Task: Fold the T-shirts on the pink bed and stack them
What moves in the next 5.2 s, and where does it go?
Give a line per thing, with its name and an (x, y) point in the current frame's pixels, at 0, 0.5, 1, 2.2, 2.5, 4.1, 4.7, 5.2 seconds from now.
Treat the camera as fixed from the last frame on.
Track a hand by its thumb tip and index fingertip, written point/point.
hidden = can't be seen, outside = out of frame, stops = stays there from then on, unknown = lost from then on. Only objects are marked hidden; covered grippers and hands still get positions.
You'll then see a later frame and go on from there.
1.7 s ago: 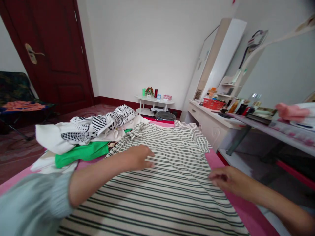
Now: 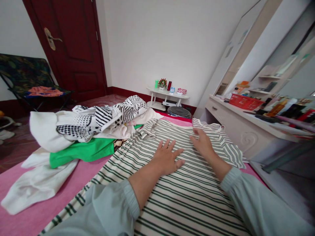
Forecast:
white T-shirt with dark green stripes: (176, 174) (172, 174) (173, 171) (174, 175) (176, 186) (172, 176) (173, 191) (171, 195)
left hand: (186, 161)/(184, 149) (169, 131)/(171, 125) (170, 128)/(170, 125) (169, 159)/(168, 153) (173, 188)/(169, 160) unknown
right hand: (192, 136)/(194, 129) (184, 144)/(188, 139) (185, 145)/(184, 142) (183, 147)/(184, 140) (190, 165)/(192, 153) (179, 164)/(178, 155) (177, 166)/(176, 154) (170, 153)/(170, 144)

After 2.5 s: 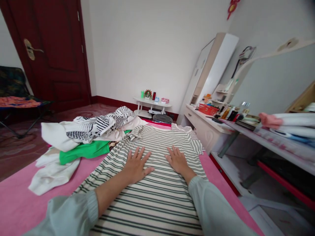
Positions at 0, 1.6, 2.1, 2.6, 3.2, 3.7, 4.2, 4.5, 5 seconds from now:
white T-shirt with dark green stripes: (157, 169) (154, 164) (153, 171) (153, 173) (164, 167) (165, 164) (165, 161) stops
right hand: (166, 155)/(168, 148) (158, 155)/(158, 150) (157, 156)/(156, 148) (153, 149)/(153, 142) (160, 144)/(158, 138) (165, 142)/(168, 139) (165, 136)/(165, 138) (170, 131)/(170, 131) (154, 128)/(152, 128)

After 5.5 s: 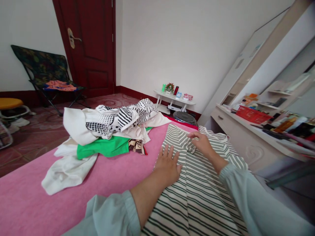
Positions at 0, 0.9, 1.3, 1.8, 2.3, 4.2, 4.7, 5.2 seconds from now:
white T-shirt with dark green stripes: (196, 176) (197, 179) (197, 180) (201, 186) (202, 193) (186, 173) (185, 170) (185, 169)
right hand: (192, 140)/(187, 136) (194, 148)/(191, 142) (185, 145)/(185, 139) unknown

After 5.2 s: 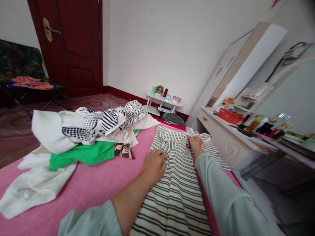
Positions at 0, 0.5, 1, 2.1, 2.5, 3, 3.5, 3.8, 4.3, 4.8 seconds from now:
white T-shirt with dark green stripes: (173, 170) (173, 171) (171, 171) (172, 214) (172, 220) (175, 224) (177, 214) (175, 211) outside (174, 165)
left hand: (166, 164)/(170, 159) (166, 165)/(169, 159) (166, 164)/(170, 159) (159, 215)/(167, 190) outside outside (152, 207)/(167, 202) outside outside unknown
right hand: (188, 137)/(187, 139) (178, 138)/(177, 139) (169, 137)/(169, 135) outside/(191, 235) outside outside outside outside unknown

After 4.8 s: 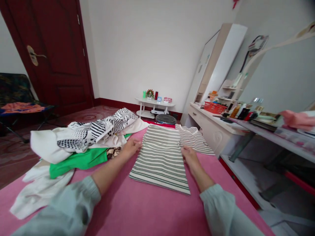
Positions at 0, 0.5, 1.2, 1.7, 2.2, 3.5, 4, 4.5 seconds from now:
right hand: (181, 146)/(182, 144) (177, 155)/(175, 152) (165, 149)/(168, 141) (152, 137)/(149, 134) (147, 135)/(146, 134) (168, 166)/(171, 155) (147, 144)/(150, 144) (149, 142)/(148, 141)

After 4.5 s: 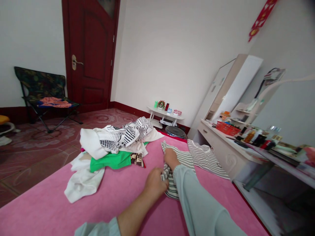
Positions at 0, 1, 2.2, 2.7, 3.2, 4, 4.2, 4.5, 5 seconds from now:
white T-shirt with dark green stripes: (176, 168) (174, 180) (178, 184) (177, 184) (184, 185) (191, 188) (213, 182) (221, 150) (207, 157)
left hand: (165, 181)/(165, 179) outside/(206, 230) (160, 178)/(155, 177) (162, 177)/(161, 170) (179, 185)/(181, 178) (176, 179)/(179, 176) (172, 179)/(174, 175) (176, 188)/(179, 183) (176, 190)/(180, 184)
right hand: (167, 154)/(165, 153) (206, 178)/(208, 170) unknown

